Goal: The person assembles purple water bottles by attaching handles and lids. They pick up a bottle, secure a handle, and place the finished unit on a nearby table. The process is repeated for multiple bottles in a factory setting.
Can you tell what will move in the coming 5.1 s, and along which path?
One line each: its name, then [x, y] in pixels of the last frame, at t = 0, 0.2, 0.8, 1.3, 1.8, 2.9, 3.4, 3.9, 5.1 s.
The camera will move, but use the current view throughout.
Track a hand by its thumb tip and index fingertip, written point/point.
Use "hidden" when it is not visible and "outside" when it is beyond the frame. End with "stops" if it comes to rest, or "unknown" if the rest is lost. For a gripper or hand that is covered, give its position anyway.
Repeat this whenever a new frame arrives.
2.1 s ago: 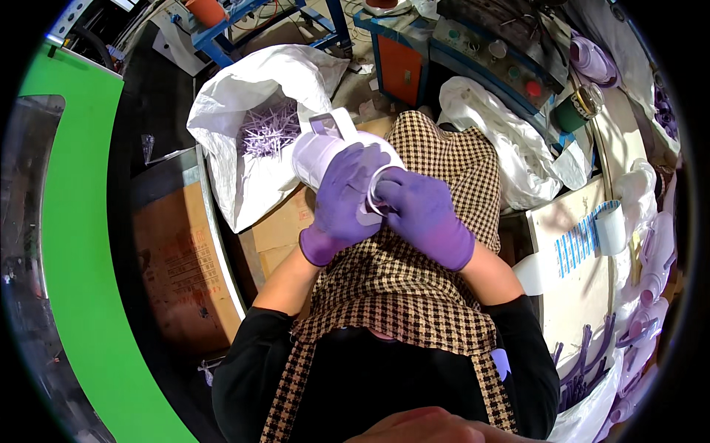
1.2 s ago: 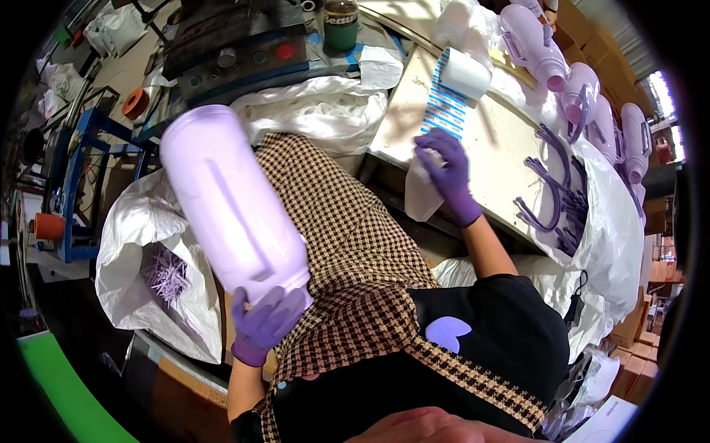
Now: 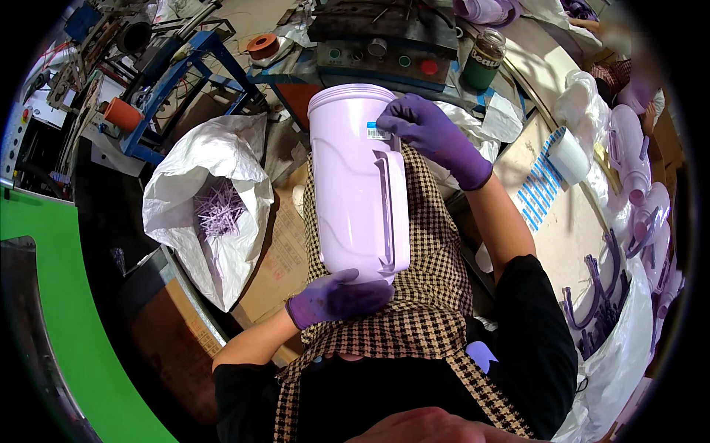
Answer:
lilac bottle with bear print: [357, 186] [355, 183] [322, 22] outside outside outside outside outside [333, 9]
curved purple handle: hidden hidden hidden hidden hidden hidden [630, 240] [504, 238] [480, 175]
curved purple handle: hidden hidden hidden hidden hidden hidden [585, 207] [589, 224] [589, 224]
blue and white barcode sticker: [377, 130] [362, 122] hidden hidden hidden hidden hidden hidden hidden
left hand: [356, 271]/[383, 281] [342, 280]/[365, 281] [302, 116]/[275, 87] outside outside [377, 173]/[373, 166] [390, 169]/[387, 159] outside [266, 85]/[265, 72]
right hand: [379, 126]/[385, 126] [395, 107]/[413, 96] [389, 184]/[391, 177] [388, 185]/[391, 180] [386, 185]/[388, 180] [602, 269]/[604, 270] [589, 228]/[593, 223] [445, 242]/[445, 229] [460, 236]/[463, 217]

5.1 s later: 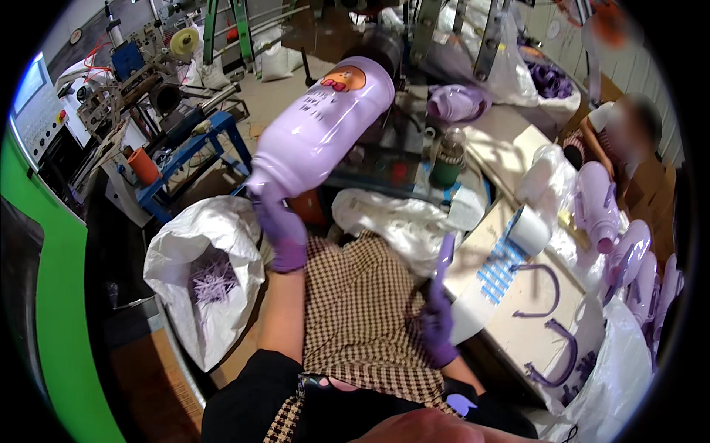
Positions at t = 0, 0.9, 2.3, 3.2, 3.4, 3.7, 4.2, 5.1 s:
lilac bottle with bear print: [324, 124] [323, 291] [328, 286] [614, 236] [647, 231] [633, 208] hidden hidden
lilac bottle with rabbit print: hidden hidden hidden [184, 361] [184, 361] [184, 361] [169, 387] [149, 337]
curved purple handle: [444, 260] [313, 138] [320, 154] [587, 337] [635, 309] [663, 215] hidden hidden
left hand: [271, 180]/[271, 169] [307, 199]/[329, 191] [330, 199]/[335, 194] [273, 289]/[282, 278] [289, 274]/[299, 270] [278, 280]/[286, 278] [200, 399]/[204, 401] [160, 343]/[151, 341]
right hand: [427, 313]/[428, 297] [362, 194]/[361, 208] [406, 179]/[371, 180] [596, 307]/[600, 293] [619, 276]/[633, 273] [629, 236]/[641, 224] [548, 246]/[553, 233] [460, 250]/[457, 244]

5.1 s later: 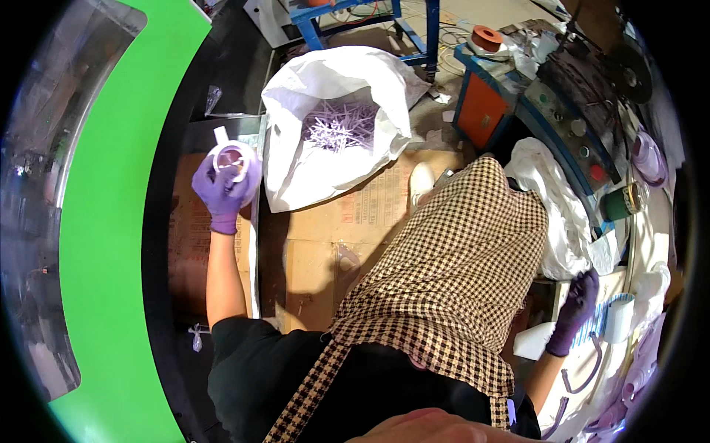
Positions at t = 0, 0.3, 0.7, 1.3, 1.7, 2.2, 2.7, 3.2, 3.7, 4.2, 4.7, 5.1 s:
lilac bottle with rabbit print: [236, 166] [456, 218] [513, 219] [504, 208] [420, 130] [454, 191] [484, 198] [451, 189] [500, 188] [503, 205] [512, 209] [513, 210]
blue and white barcode sticker: hidden hidden hidden hidden hidden hidden hidden hidden hidden [569, 328] [553, 184] [540, 164]
white plastic neck insert: hidden hidden hidden hidden hidden [575, 221] [458, 218] hidden hidden hidden hidden hidden
lilac plastic sprue: [232, 162] [423, 212] [453, 219] [442, 220] hidden hidden hidden hidden hidden hidden hidden hidden
left hand: [242, 175]/[234, 169] [418, 241]/[403, 224] [457, 239]/[457, 174] [454, 231]/[457, 192] [389, 149]/[377, 121] [433, 221]/[429, 204] [459, 234]/[463, 176] [457, 245]/[483, 207] [435, 272]/[446, 263] [431, 286]/[436, 296] [442, 267]/[459, 293] [436, 278]/[459, 287]
right hand: [582, 281]/[583, 273] [495, 245]/[499, 223] [466, 243]/[481, 214] [427, 260]/[438, 226] [564, 220]/[566, 207] [571, 213]/[576, 215] [460, 238]/[460, 223] [459, 252]/[458, 233] [540, 307]/[551, 300] [564, 327]/[569, 331] [564, 184]/[559, 186] [555, 176]/[570, 179]

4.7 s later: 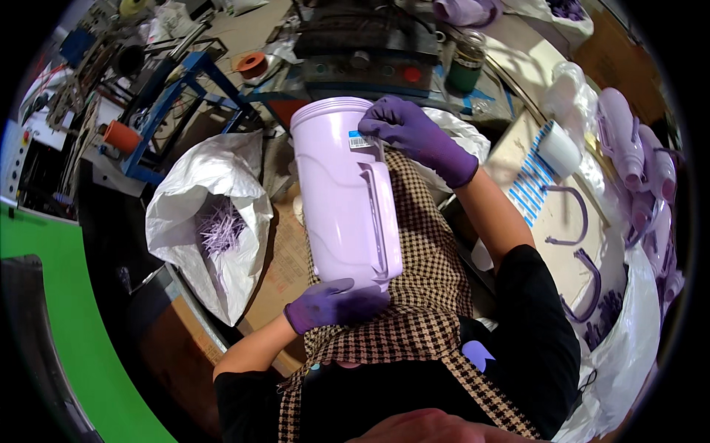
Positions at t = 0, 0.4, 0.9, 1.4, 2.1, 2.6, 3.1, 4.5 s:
lilac bottle with rabbit print: [346, 194] [342, 197] [264, 107] outside outside stops
blue and white barcode sticker: [359, 138] [343, 131] hidden hidden hidden hidden hidden hidden
left hand: [345, 281]/[377, 287] [346, 294]/[361, 289] [246, 199]/[210, 176] outside [339, 53]/[313, 25] [357, 134]/[357, 134] [376, 152]/[371, 150] [377, 67]/[353, 47]
right hand: [367, 130]/[369, 133] [367, 125]/[387, 110] [376, 196]/[377, 189] [380, 192]/[382, 187] [374, 191]/[379, 186] [375, 192]/[378, 187] [381, 190]/[384, 184] [381, 192]/[384, 186]

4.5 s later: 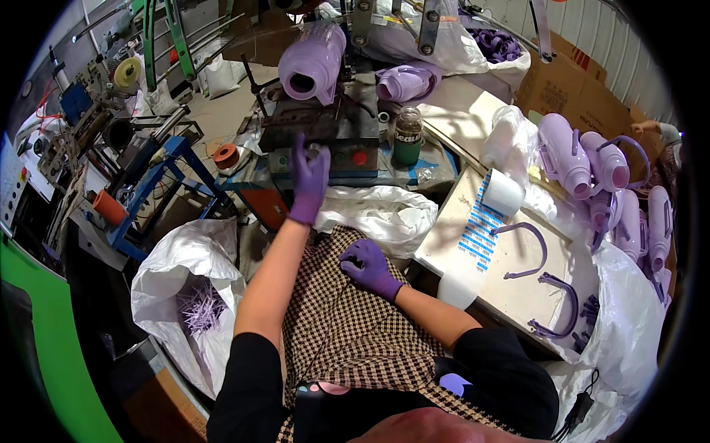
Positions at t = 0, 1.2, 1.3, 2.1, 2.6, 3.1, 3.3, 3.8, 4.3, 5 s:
lilac bottle with rabbit print: [313, 61] [337, 278] [339, 273] [345, 290] [349, 290] [341, 284] [341, 286] [380, 284] [553, 151] [559, 140]
curved purple handle: [543, 241] [537, 234] [552, 228] [320, 113] [318, 275] [326, 128] [328, 130] [401, 137] [578, 133] [579, 133]
left hand: [330, 155]/[310, 138] [286, 190]/[300, 181] [303, 184]/[319, 180] [300, 204]/[312, 199] [316, 208]/[323, 206] [294, 198]/[310, 181] [308, 198]/[319, 186] [338, 206]/[340, 193] [300, 279]/[305, 270] [319, 279]/[325, 274]
right hand: [344, 265]/[346, 259] [544, 263]/[557, 258] [557, 258]/[566, 250] [388, 156]/[362, 178] [364, 252]/[355, 234] [403, 174]/[364, 171] [401, 176]/[372, 174] [388, 195]/[371, 182] [543, 207]/[551, 195] [375, 265]/[368, 261]

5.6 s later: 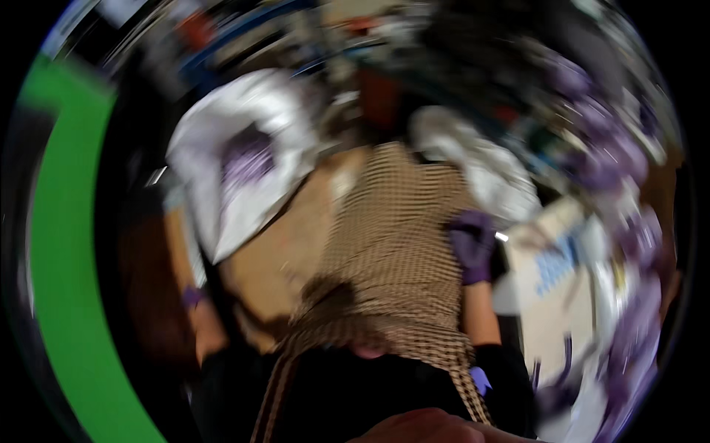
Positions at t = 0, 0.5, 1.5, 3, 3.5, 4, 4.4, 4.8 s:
plain lilac bottle: hidden hidden hidden hidden hidden [172, 269] [173, 290] [174, 287]
left hand: [184, 282]/[187, 281] [213, 297]/[211, 306] [254, 281]/[241, 282] [440, 227]/[445, 212] [442, 225]/[447, 213] [285, 207]/[287, 199] [213, 317]/[213, 314] [215, 326]/[210, 328]
right hand: [486, 221]/[475, 226] [497, 206]/[492, 217] [493, 209]/[486, 223] [434, 231]/[451, 212] [434, 232]/[458, 212] [478, 225]/[467, 229] [487, 215]/[478, 226] [485, 215]/[476, 227]

